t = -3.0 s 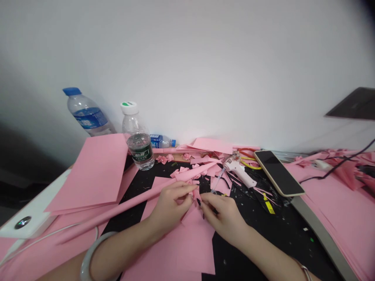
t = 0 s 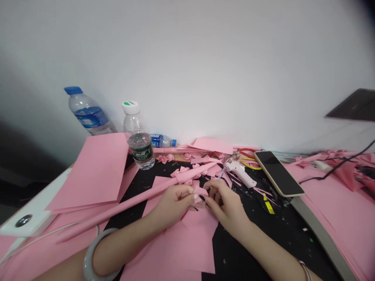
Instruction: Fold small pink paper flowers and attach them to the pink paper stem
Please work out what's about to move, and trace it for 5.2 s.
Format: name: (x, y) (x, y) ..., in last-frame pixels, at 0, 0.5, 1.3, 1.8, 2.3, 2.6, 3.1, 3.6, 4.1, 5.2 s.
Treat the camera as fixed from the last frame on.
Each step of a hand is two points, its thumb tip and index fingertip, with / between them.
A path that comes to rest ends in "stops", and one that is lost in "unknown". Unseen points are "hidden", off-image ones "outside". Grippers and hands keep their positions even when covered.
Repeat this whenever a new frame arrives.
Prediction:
left hand: (201, 196)/(198, 205) (204, 196)/(206, 198) (204, 196)/(204, 201) (206, 200)/(203, 208) unknown
right hand: (205, 195)/(203, 192) (205, 197)/(201, 190) (207, 196)/(206, 201) (208, 195)/(208, 201) (207, 197)/(209, 203) (206, 197)/(209, 203) (205, 196)/(210, 205) (207, 193)/(213, 207) (208, 194)/(207, 195) (207, 194)/(209, 196)

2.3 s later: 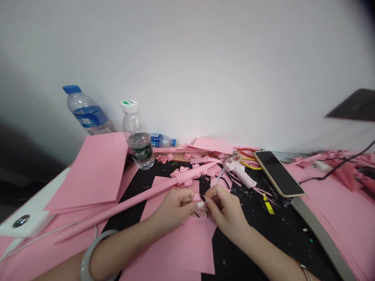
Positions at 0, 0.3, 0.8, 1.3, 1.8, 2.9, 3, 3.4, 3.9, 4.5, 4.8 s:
small folded pink paper piece: (199, 199) (198, 199) (198, 198) (200, 201) (199, 192) stops
right hand: (207, 197)/(209, 204) (206, 197)/(209, 204) (205, 196)/(210, 205) (207, 194)/(213, 207) (208, 195)/(207, 195) (207, 194)/(209, 196) (207, 193)/(208, 193) (208, 193)/(210, 200) (206, 192)/(210, 198) (208, 192)/(207, 197) (207, 193)/(206, 196)

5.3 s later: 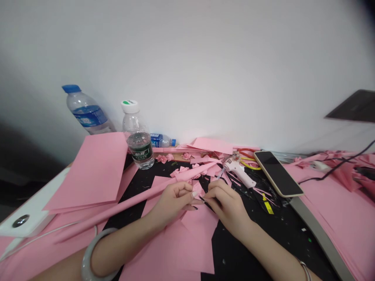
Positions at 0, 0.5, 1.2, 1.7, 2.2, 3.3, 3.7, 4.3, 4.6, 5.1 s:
small folded pink paper piece: (198, 191) (198, 192) (199, 193) (199, 194) (197, 201) (195, 199) (196, 198) (197, 204) (196, 202) (197, 199)
left hand: (201, 194)/(193, 195) (202, 195)/(191, 196) (203, 197)/(189, 198) (204, 198)/(196, 200) (202, 205)/(198, 212) (202, 202)/(204, 213) (200, 199)/(203, 211) (201, 211)/(204, 221) (204, 209)/(206, 218) (205, 204)/(204, 214)
right hand: (207, 195)/(206, 202) (206, 196)/(204, 201) (209, 192)/(210, 200) (207, 194)/(211, 207) (205, 198)/(205, 208) (207, 197)/(203, 198) (204, 197)/(200, 195) (202, 201)/(203, 209) (205, 201)/(201, 207) (212, 197)/(197, 206)

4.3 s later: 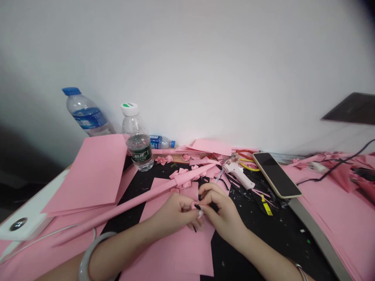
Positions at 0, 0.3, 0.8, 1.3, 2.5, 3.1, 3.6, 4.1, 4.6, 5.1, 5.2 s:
small folded pink paper piece: (196, 205) (195, 203) (197, 200) (198, 208) (196, 197) (199, 199) stops
left hand: (200, 213)/(203, 223) (203, 210)/(205, 219) (204, 206)/(203, 215) (208, 218)/(202, 228) (197, 192)/(200, 187) (203, 201)/(207, 192) (202, 201)/(205, 190) (201, 205)/(208, 194) (202, 205)/(207, 195) (202, 203)/(206, 193) (201, 203)/(205, 192)
right hand: (201, 203)/(202, 211) (204, 202)/(200, 208) (211, 198)/(197, 207) (201, 205)/(207, 214) (209, 197)/(197, 195) (199, 201)/(197, 196) (202, 200)/(199, 201) (204, 195)/(207, 203) (203, 197)/(206, 203) (201, 198)/(201, 202) (202, 198)/(203, 203)

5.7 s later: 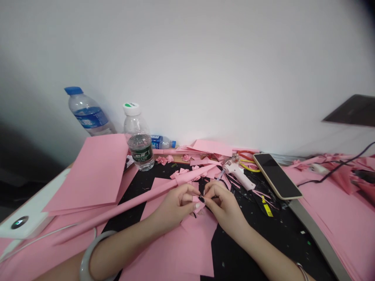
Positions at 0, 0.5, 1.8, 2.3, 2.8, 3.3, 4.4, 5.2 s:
small folded pink paper piece: (198, 205) (198, 206) (200, 204) (202, 207) (199, 195) stops
left hand: (201, 204)/(200, 198) (202, 208)/(196, 201) (204, 203)/(196, 203) (203, 206)/(201, 202) (203, 195)/(198, 199) (202, 196)/(200, 202) (203, 199)/(199, 201) (203, 199)/(197, 193)

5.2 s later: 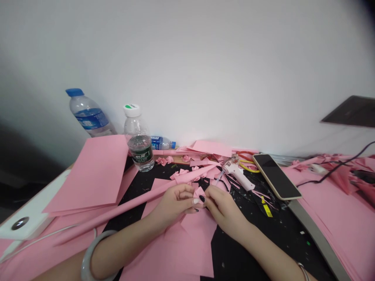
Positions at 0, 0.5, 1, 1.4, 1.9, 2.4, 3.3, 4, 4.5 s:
small folded pink paper piece: (199, 196) (197, 203) (196, 200) (195, 200) (196, 202) (196, 204) (199, 201) (198, 208) (200, 207)
left hand: (203, 199)/(196, 194) (201, 205)/(198, 202) (204, 201)/(198, 208) (201, 201)/(196, 210) (200, 209)/(198, 215) (203, 210)/(199, 217) (206, 208)/(202, 212) (206, 221)/(203, 224) (205, 212)/(201, 217)
right hand: (206, 196)/(210, 206) (207, 201)/(204, 209) (210, 194)/(204, 197) (206, 198)/(200, 198) (203, 201)/(198, 203) (203, 202)/(200, 209) (211, 196)/(205, 202) (200, 206)/(207, 221) (206, 198)/(210, 209)

